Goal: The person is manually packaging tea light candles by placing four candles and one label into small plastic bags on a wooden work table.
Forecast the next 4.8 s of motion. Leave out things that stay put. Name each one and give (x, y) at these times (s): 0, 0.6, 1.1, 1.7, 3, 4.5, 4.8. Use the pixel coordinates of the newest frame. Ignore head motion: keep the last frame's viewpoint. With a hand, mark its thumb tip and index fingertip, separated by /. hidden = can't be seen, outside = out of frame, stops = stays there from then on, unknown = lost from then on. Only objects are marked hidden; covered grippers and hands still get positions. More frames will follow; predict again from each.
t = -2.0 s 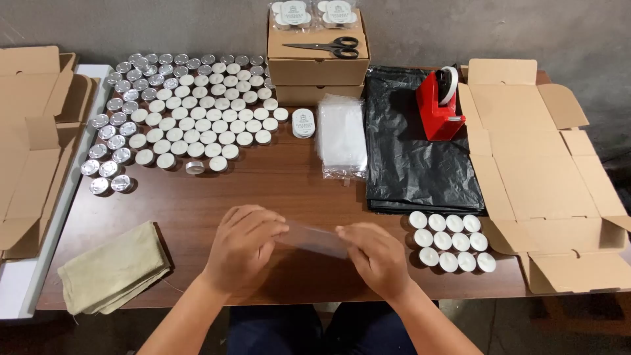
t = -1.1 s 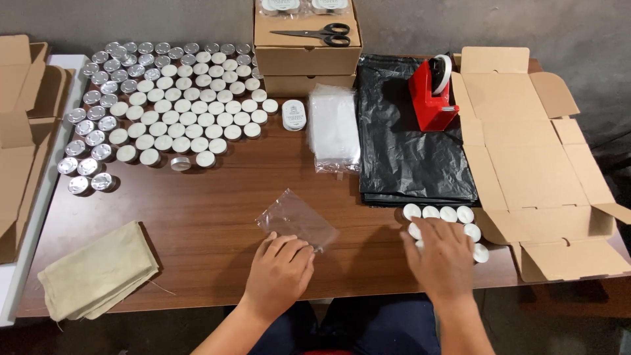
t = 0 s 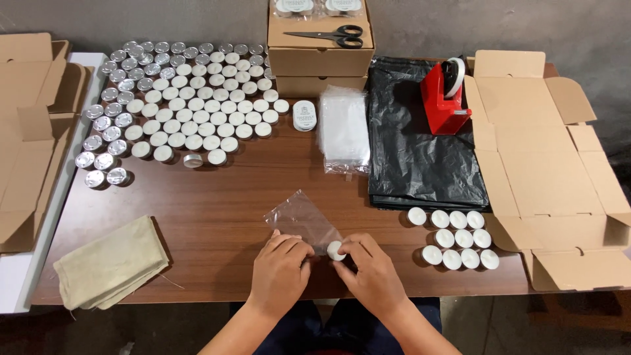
clear plastic bag: (303, 223) (304, 216) (303, 213) (304, 211) (304, 211) (319, 213) (319, 212)
white tea light candle: (336, 250) (333, 245) (335, 243) (326, 250) (332, 234) (331, 228) (331, 228)
white tea light candle: (417, 216) (417, 216) (417, 216) (417, 216) (417, 216) (373, 234) (325, 251)
left hand: (304, 254)/(310, 256) (304, 257)/(315, 259) (315, 259)/(316, 256) (309, 256)/(313, 254) (315, 251)/(316, 250) stops
right hand: (336, 261)/(341, 254) (332, 254)/(343, 256) (332, 255)/(343, 236) (332, 259)/(329, 244) (333, 245)/(333, 225) (369, 244)/(375, 228) (328, 260)/(329, 254)

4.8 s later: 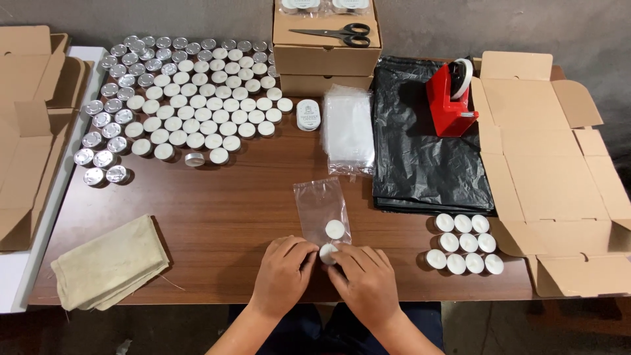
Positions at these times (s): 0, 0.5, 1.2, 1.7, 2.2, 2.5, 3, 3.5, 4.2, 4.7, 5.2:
clear plastic bag: (321, 213) (306, 210) (302, 208) (303, 207) (304, 207) (303, 208) (299, 208) (296, 208) stops
white tea light candle: (335, 230) (323, 220) (317, 211) (317, 211) (317, 211) (317, 211) (317, 211) (297, 198) stops
white tea light candle: (328, 253) (322, 239) (303, 224) (303, 224) (303, 224) (303, 224) (303, 224) (297, 223) (299, 224) (299, 224) (284, 211)
white tea light candle: (436, 259) (436, 259) (436, 259) (435, 258) (368, 259) (328, 244) (326, 233) (311, 210) stops
white tea light candle: (445, 223) (445, 223) (445, 223) (445, 223) (445, 223) (445, 223) (445, 223) (445, 223) (390, 236) (318, 237) (296, 225)
left hand: (314, 252)/(316, 251) (305, 253)/(317, 255) (304, 252)/(314, 250) (311, 248)/(312, 248) (312, 248)/(314, 242) (310, 248)/(314, 245) (302, 249)/(312, 247) (296, 248)/(312, 246) (309, 248)/(312, 243) stops
right hand: (330, 262)/(332, 257) (332, 251)/(336, 253) (336, 271)/(336, 268) (431, 275)/(435, 254) (365, 272)/(367, 255) (331, 251)/(333, 242) (327, 245)/(337, 244) (331, 261)/(326, 252) (383, 245)/(390, 231) (319, 245)/(323, 236) (334, 258)/(325, 254)

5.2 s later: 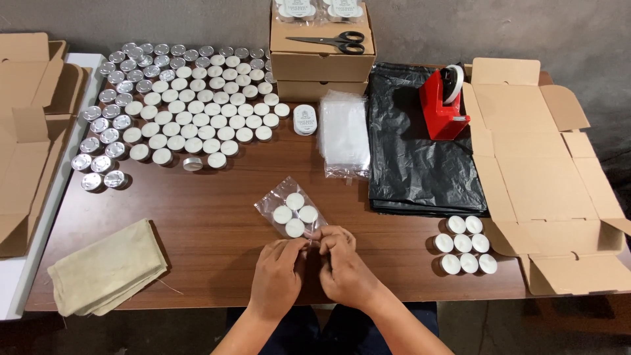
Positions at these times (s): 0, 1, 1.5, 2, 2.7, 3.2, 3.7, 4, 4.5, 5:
clear plastic bag: (292, 212) (290, 212) (289, 211) (287, 210) (287, 211) (286, 209) (286, 209) (283, 208) (285, 201) (284, 198)
white tea light candle: (295, 201) (285, 196) (283, 197) (284, 192) (273, 183) stops
white tea light candle: (282, 214) (273, 209) (267, 204) (267, 195) (256, 185) stops
white tea light candle: (308, 214) (298, 211) (295, 212) (289, 210) (275, 203) stops
white tea light candle: (295, 228) (279, 226) (274, 220) (267, 215) (256, 204) stops
white printed label: (305, 119) (305, 119) (305, 119) (305, 119) (305, 119) (300, 131) (297, 261) (288, 236) (293, 230) (289, 215)
left hand: (304, 250)/(307, 244) (298, 250)/(305, 245) (295, 249)/(303, 246) (279, 247)/(289, 238) (272, 242)/(283, 236) (285, 230)/(287, 230) (286, 228)/(284, 228) (283, 227)/(281, 227) (268, 225)/(278, 215) (274, 223)/(281, 218)
right hand: (332, 261)/(324, 256) (308, 265)/(305, 229) (306, 274)/(304, 229) (313, 286)/(310, 258) (316, 134)/(313, 134) (309, 139)/(306, 132) (301, 273)/(309, 278) (284, 249)/(292, 257) (291, 237)/(291, 246) (285, 225)/(293, 235)

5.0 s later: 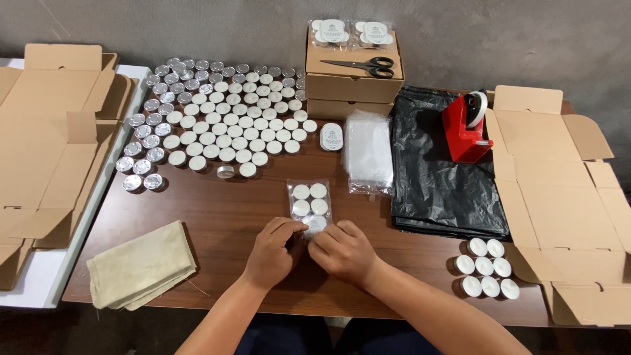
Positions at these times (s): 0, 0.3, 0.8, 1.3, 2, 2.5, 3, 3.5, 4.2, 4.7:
clear plastic bag: (310, 210) (309, 210) (310, 209) (309, 208) (309, 209) (308, 209) (309, 211) (309, 209) (321, 234) (320, 239)
white tea light candle: (317, 190) (317, 190) (317, 190) (317, 190) (318, 188) (315, 189) (317, 189) (329, 190) (351, 246) (349, 244)
white tea light candle: (301, 191) (301, 191) (301, 191) (301, 191) (301, 191) (299, 193) (301, 192) (311, 194) (330, 247) (329, 244)
white tea light candle: (319, 206) (319, 206) hidden hidden hidden hidden hidden hidden (341, 227) (340, 226)
white tea light candle: (301, 208) (301, 208) (301, 208) (301, 208) (301, 208) (300, 209) (302, 209) (313, 210) (330, 228) (330, 226)
white printed label: (314, 227) (316, 219) (312, 213) (312, 209) (313, 204) (310, 200) (309, 200) (312, 200) hidden hidden
left hand: (298, 234)/(306, 229) (301, 233)/(305, 229) (300, 234)/(304, 233) (297, 237)/(304, 233) (299, 241)/(307, 236) (301, 239)/(308, 238) (293, 248)/(303, 233) (291, 231)/(299, 229) (298, 208)/(303, 205) (299, 228)/(303, 226)
right hand: (310, 237)/(317, 247) (314, 235)/(320, 246) (318, 223)/(328, 231) (317, 225)/(316, 217) (321, 218)/(328, 224) (318, 218)/(326, 201) (330, 239)/(329, 210) (335, 222)/(332, 222) (340, 205)/(335, 202) (343, 225)/(338, 222)

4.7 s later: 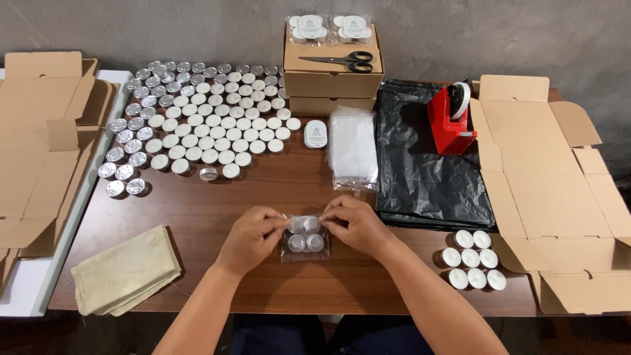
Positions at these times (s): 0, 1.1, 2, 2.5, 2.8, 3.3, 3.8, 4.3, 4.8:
white tea light candle: (296, 244) (299, 253) (299, 251) (303, 258) (301, 259) hidden hidden hidden hidden
left hand: (283, 227)/(287, 225) (286, 246)/(287, 242) (291, 230)/(295, 224) (297, 246)/(295, 244) (321, 275)/(299, 244) (314, 269)/(305, 250) (318, 274)/(310, 246) stops
right hand: (327, 222)/(322, 220) (326, 234)/(323, 233) (321, 227)/(319, 226) (320, 238)/(322, 236) (322, 237)/(325, 236) (325, 239)/(326, 240) (364, 194)/(364, 191) (470, 131)/(465, 128) (475, 130)/(472, 128)

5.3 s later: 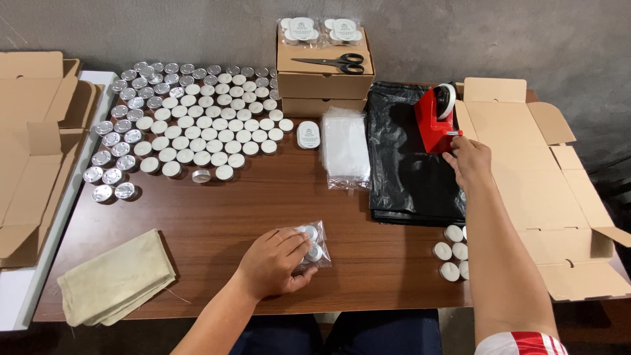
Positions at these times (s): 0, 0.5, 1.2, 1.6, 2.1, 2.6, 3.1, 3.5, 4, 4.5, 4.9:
piece of clear tape: hidden hidden (452, 144) (431, 161) (318, 254) (312, 251) (309, 249) (311, 251) (312, 249) stops
left hand: (315, 268)/(309, 244) (313, 269)/(309, 245) (313, 267)/(308, 242) (308, 261)/(309, 238) (304, 261)/(308, 231) (306, 261)/(304, 233) (299, 245)/(301, 242) (300, 244)/(302, 241) (296, 238)/(298, 247) stops
right hand: (455, 139)/(455, 143) (448, 141)/(450, 146) (453, 153)/(450, 158) (438, 155)/(427, 160) (322, 252)/(321, 260) (319, 248)/(315, 255) (315, 247)/(309, 255) (312, 251)/(309, 260) (314, 252)/(314, 259) (316, 255)/(311, 259) (322, 255)/(314, 262)

